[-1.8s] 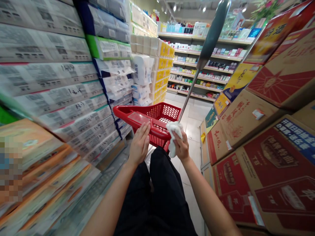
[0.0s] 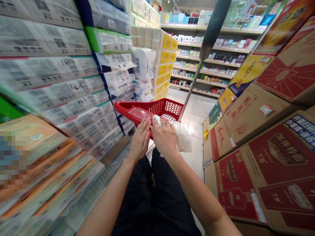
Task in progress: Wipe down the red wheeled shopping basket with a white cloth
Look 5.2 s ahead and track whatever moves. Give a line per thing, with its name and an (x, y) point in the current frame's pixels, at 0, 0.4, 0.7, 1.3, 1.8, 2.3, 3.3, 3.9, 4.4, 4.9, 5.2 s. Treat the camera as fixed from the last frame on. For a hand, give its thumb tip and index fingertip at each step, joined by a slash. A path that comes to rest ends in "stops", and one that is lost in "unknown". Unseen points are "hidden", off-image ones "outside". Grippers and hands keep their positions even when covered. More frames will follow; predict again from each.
red wheeled shopping basket: (158, 114) (159, 117) (159, 117) (159, 115) (159, 117) (159, 115) (159, 115) (167, 111) (171, 121) (172, 124) (173, 126)
white cloth: (177, 133) (174, 132) (174, 131) (175, 130) (174, 132) (176, 132) (170, 124) (159, 118) (151, 120) (146, 119) (144, 122)
right hand: (152, 128)/(154, 120) (174, 135)/(170, 127) (175, 136)/(170, 129) (157, 133)/(153, 124) (178, 134)/(174, 126) (154, 133)/(152, 123) (173, 123)/(167, 122) (154, 119)/(153, 114) (142, 121)/(140, 113) (137, 122)/(134, 113) (134, 125)/(131, 115)

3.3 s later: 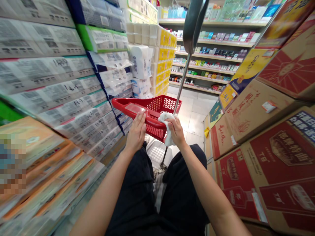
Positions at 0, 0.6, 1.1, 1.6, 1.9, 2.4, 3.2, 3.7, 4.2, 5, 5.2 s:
red wheeled shopping basket: (156, 115) (164, 110) (169, 121) (170, 123) (171, 125) (170, 125) (169, 132) (169, 138) (168, 136) (169, 134) (170, 132)
white cloth: (167, 123) (156, 117) (148, 120) (143, 119) (140, 122) (143, 121) (152, 136) (156, 124) (142, 64) (141, 111) (136, 60)
left hand: (146, 125)/(147, 113) (139, 108)/(140, 102) (132, 102)/(134, 99) (128, 98)/(134, 99) (124, 101)/(131, 100) (127, 102)/(132, 99) (131, 131)/(129, 118) (135, 136)/(136, 123) (138, 138)/(146, 128) stops
right hand: (170, 123)/(165, 122) (151, 119)/(150, 114) (138, 121)/(137, 113) (133, 123)/(130, 113) (130, 125)/(127, 115) (138, 130)/(130, 123) (157, 140)/(149, 135) (157, 120)/(152, 116) (136, 96)/(126, 93) (146, 118)/(138, 119) (137, 88)/(128, 86)

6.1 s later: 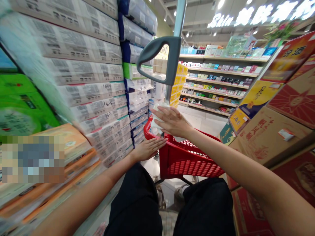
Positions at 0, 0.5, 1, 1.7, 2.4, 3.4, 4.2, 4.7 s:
white cloth: (165, 120) (162, 118) (173, 140) (172, 92) (161, 121) (162, 124) (164, 113) (162, 126)
right hand: (162, 126)/(153, 121) (167, 120)/(160, 121) (171, 129)/(170, 127) (170, 112)/(159, 103) (165, 132)/(156, 123) (162, 134)/(156, 129) (164, 124)/(156, 120) (164, 133)/(157, 131)

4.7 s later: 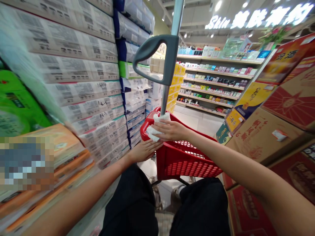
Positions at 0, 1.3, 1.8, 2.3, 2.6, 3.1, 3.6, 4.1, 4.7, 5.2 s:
white cloth: (158, 127) (160, 106) (160, 119) (159, 124) (163, 96) (161, 116) (160, 124) (160, 116) (159, 117) (164, 99)
right hand: (160, 135)/(153, 132) (160, 123)/(155, 117) (159, 131)/(153, 127) (157, 136)/(152, 132) (160, 115)/(154, 103) (160, 130)/(154, 124) (159, 134)/(153, 131) (156, 131)/(152, 126) (157, 131)/(151, 126) (158, 120)/(152, 114)

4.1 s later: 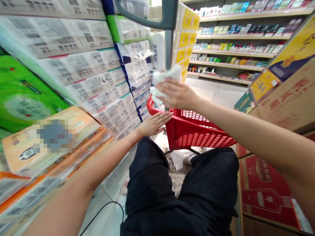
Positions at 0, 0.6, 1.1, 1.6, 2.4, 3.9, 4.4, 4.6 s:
red wheeled shopping basket: (196, 125) (197, 125) (196, 125) (197, 124) (202, 124) (182, 116) (181, 114) (182, 113)
white cloth: (164, 84) (164, 85) (167, 55) (168, 41) (188, 115) (180, 116) (169, 112) (178, 115)
left hand: (164, 128)/(172, 117) (165, 129)/(171, 117) (165, 128)/(172, 117) (165, 128)/(172, 117) (171, 129)/(177, 115) (154, 118)/(157, 106) stops
right hand: (162, 102)/(157, 97) (163, 102)/(155, 98) (162, 88)/(154, 81) (162, 74)/(154, 66) (191, 110)/(187, 108) (175, 117)/(176, 113) (160, 112)/(163, 107) (170, 117)/(172, 111)

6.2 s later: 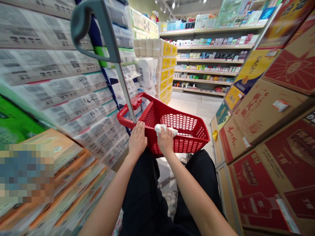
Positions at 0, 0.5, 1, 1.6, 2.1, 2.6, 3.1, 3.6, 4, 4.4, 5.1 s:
white cloth: (166, 130) (166, 130) (178, 134) (157, 128) (186, 135) (161, 129) (171, 131) (170, 132) (180, 133) (162, 129) (155, 126)
right hand: (159, 133)/(161, 127) (159, 131)/(160, 126) (173, 136)/(174, 131) (151, 130)/(153, 124) (178, 136)/(179, 132) (154, 131)/(156, 125) (164, 132)/(165, 128) (164, 134)/(165, 128) (172, 134)/(172, 130) (157, 133)/(158, 126) (147, 129)/(148, 123)

